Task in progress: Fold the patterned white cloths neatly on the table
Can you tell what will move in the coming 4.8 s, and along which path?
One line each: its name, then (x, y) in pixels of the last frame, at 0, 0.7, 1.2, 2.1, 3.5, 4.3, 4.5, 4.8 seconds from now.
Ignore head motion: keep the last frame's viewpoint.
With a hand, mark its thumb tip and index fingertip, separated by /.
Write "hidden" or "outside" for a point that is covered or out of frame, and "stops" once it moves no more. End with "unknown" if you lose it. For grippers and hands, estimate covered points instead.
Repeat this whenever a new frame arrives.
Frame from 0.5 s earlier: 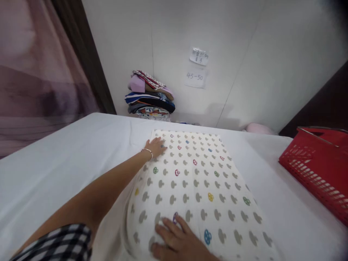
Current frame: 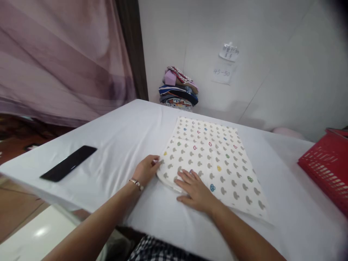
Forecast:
white mushroom-patterned cloth: (209, 158) (209, 167) (210, 166) (216, 166) (211, 165) stops
left hand: (161, 163)/(160, 159) (158, 181)/(158, 184) (159, 180)/(159, 180) (159, 178)/(159, 182) (160, 178)/(159, 182) (162, 176)/(162, 181) (163, 175)/(162, 183) (164, 178)/(165, 181)
right hand: (178, 200)/(174, 182) (164, 186)/(163, 187) (170, 179)/(168, 183) (175, 180)/(169, 179) (163, 186)/(162, 182) (167, 180)/(166, 179) stops

